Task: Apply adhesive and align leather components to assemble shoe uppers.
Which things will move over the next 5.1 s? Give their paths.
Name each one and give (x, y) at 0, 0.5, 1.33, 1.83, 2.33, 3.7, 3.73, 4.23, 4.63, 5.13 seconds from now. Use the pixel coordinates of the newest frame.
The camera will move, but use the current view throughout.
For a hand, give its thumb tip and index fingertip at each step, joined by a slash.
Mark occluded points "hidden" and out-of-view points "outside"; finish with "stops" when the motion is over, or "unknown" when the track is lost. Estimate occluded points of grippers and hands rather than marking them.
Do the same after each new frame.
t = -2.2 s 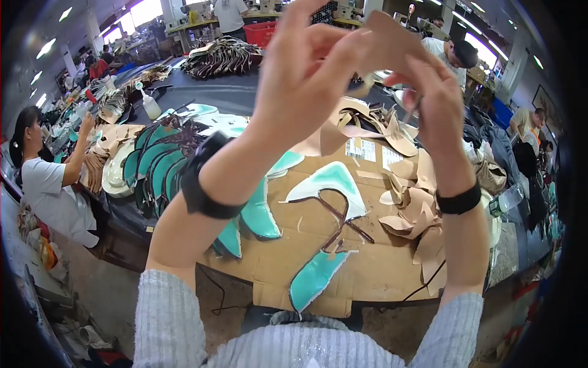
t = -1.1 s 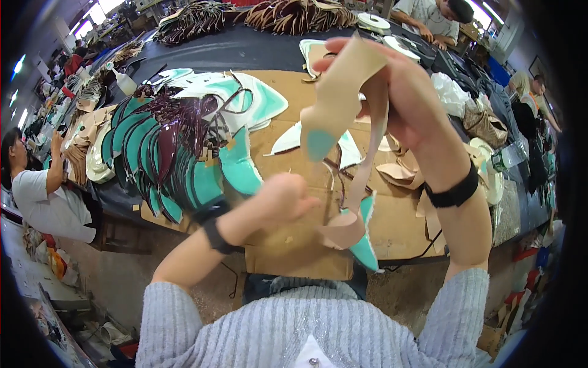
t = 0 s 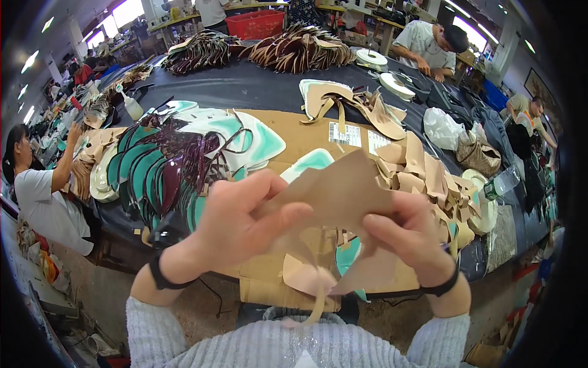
beige leather shoe lining: (338, 191) (346, 193) (342, 199) (342, 200) (341, 200) (343, 199) (343, 199) (343, 197) (344, 202) (342, 204)
left hand: (302, 209)/(284, 204) (304, 162)/(296, 171) (303, 172)/(292, 178) (304, 172)/(292, 177) (303, 172)/(291, 177) (285, 180)/(281, 172) (285, 180)/(281, 172) (286, 177)/(277, 166) (332, 196)/(328, 169) unknown
right hand: (365, 223)/(355, 212) (340, 166)/(341, 169) (338, 173)/(341, 178) (338, 173)/(342, 178) (336, 174)/(341, 177) (340, 174)/(344, 177) (340, 174)/(344, 177) (339, 174)/(343, 177) stops

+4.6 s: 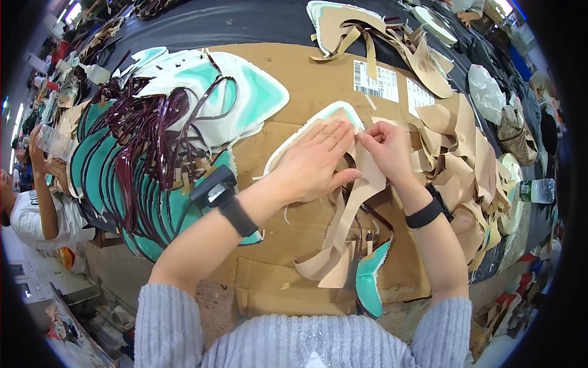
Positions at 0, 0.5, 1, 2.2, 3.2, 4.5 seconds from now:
beige leather shoe lining: (369, 179) (364, 177) (361, 180) (359, 191) (364, 191) (372, 171)
right hand: (360, 136)/(365, 140) (359, 135)/(363, 138) (372, 171)/(375, 184) (388, 183)/(387, 188) (402, 258)/(393, 248) (425, 274)/(437, 270)

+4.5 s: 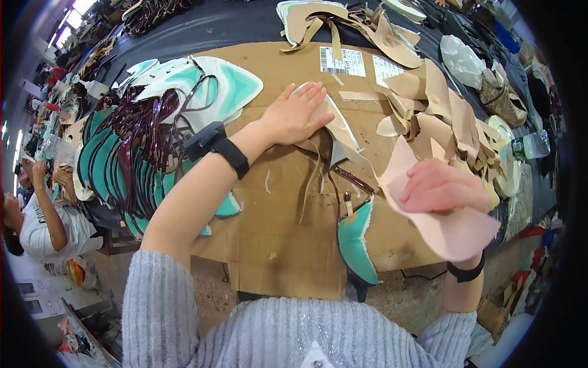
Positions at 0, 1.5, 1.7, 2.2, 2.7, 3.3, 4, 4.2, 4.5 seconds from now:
beige leather shoe lining: (343, 133) (346, 144) (345, 144) (348, 149) (345, 150) (345, 148) (343, 157) (344, 148) (343, 151)
burgundy shoe upper with teal and white backing: (356, 239) (356, 239) (347, 248) (361, 220) stops
left hand: (327, 117)/(322, 92) (305, 174)/(343, 163) (307, 175)/(342, 159) (324, 176)/(337, 146) (330, 217)/(339, 148) (331, 229)/(339, 152) (336, 189)/(343, 144) (341, 165)/(332, 122) (351, 157)/(339, 118)
right hand: (403, 217)/(413, 208) (406, 190)/(406, 183) (404, 192)/(403, 184) (386, 238)/(387, 232) (357, 267)/(362, 261) (351, 273)/(350, 265) stops

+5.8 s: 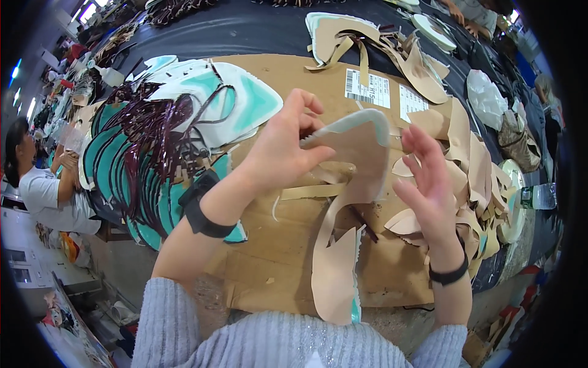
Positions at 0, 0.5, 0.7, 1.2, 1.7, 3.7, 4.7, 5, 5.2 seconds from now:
beige leather shoe lining: (365, 175) (370, 169) (371, 170) (374, 174) (374, 176) (379, 171) (345, 178) stops
burgundy shoe upper with teal and white backing: (379, 133) (387, 121) (388, 124) (389, 128) (386, 127) (400, 127) (358, 244) (357, 284) (357, 278)
left hand: (331, 154)/(317, 115) (328, 143)/(325, 119) (329, 148)/(328, 129) (325, 142)/(323, 133) (320, 137)/(310, 130) (344, 126)/(336, 141) (294, 232)/(321, 224) (299, 253)/(318, 249) (319, 282)/(336, 276)
right hand: (397, 175)/(412, 131) (403, 139)/(366, 140) (404, 146)/(365, 146) (403, 146)/(365, 147) (406, 144)/(363, 138) (403, 148)/(386, 143) (349, 300)/(335, 290) (360, 266)/(348, 265) (366, 257)/(352, 255)

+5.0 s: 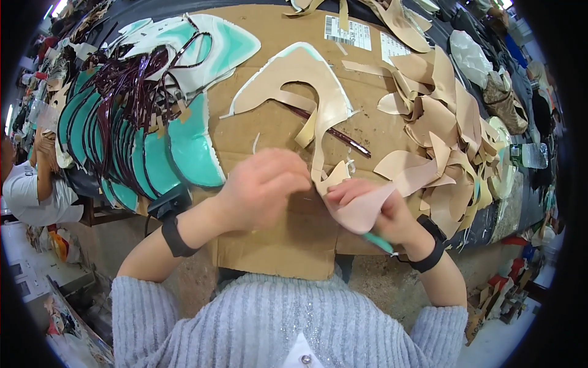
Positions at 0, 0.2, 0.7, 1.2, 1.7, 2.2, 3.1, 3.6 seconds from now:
burgundy shoe upper with teal and white backing: (354, 225) (354, 218) (343, 219) (351, 175) (340, 229) (330, 224) (352, 175) (349, 173)
left hand: (287, 191)/(308, 183) (312, 224)/(330, 214) (305, 221)/(313, 214) (288, 182)/(318, 170) (278, 199)/(314, 177) (273, 180)/(311, 148) (284, 208)/(316, 200) (322, 173)/(328, 161)
right hand: (356, 206)/(343, 203) (361, 195)/(346, 192) (382, 149)/(370, 142) (342, 239)/(330, 233) (362, 213)/(346, 206) (369, 212)/(352, 203) (352, 237)/(339, 227) (349, 232)/(337, 225)

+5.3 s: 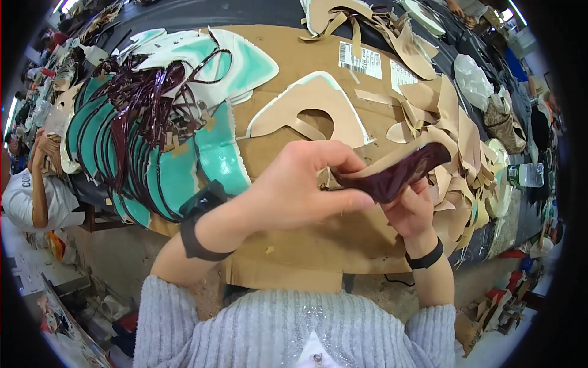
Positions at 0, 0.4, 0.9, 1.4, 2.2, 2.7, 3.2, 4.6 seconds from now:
beige leather shoe lining: (345, 129) (335, 107) (334, 105) (316, 101) (353, 164) (337, 186) (342, 182) (341, 190)
burgundy shoe upper with teal and white backing: (397, 177) (411, 148) (423, 145) (402, 162) (379, 186) (360, 194) (341, 240) (361, 227)
left hand: (362, 199)/(362, 179) (364, 173)/(364, 156) (365, 158)/(367, 154) (383, 143)/(389, 159) (345, 236)/(366, 225) (336, 267)/(352, 257) (327, 201)/(329, 203) (302, 235)/(325, 227)
right hand: (405, 193)/(397, 162) (432, 157)/(426, 135) (441, 154)/(433, 135) (405, 187)/(405, 152) (374, 204)/(396, 165) (367, 200)/(339, 199) (365, 192)/(332, 198) (362, 198)/(332, 205)

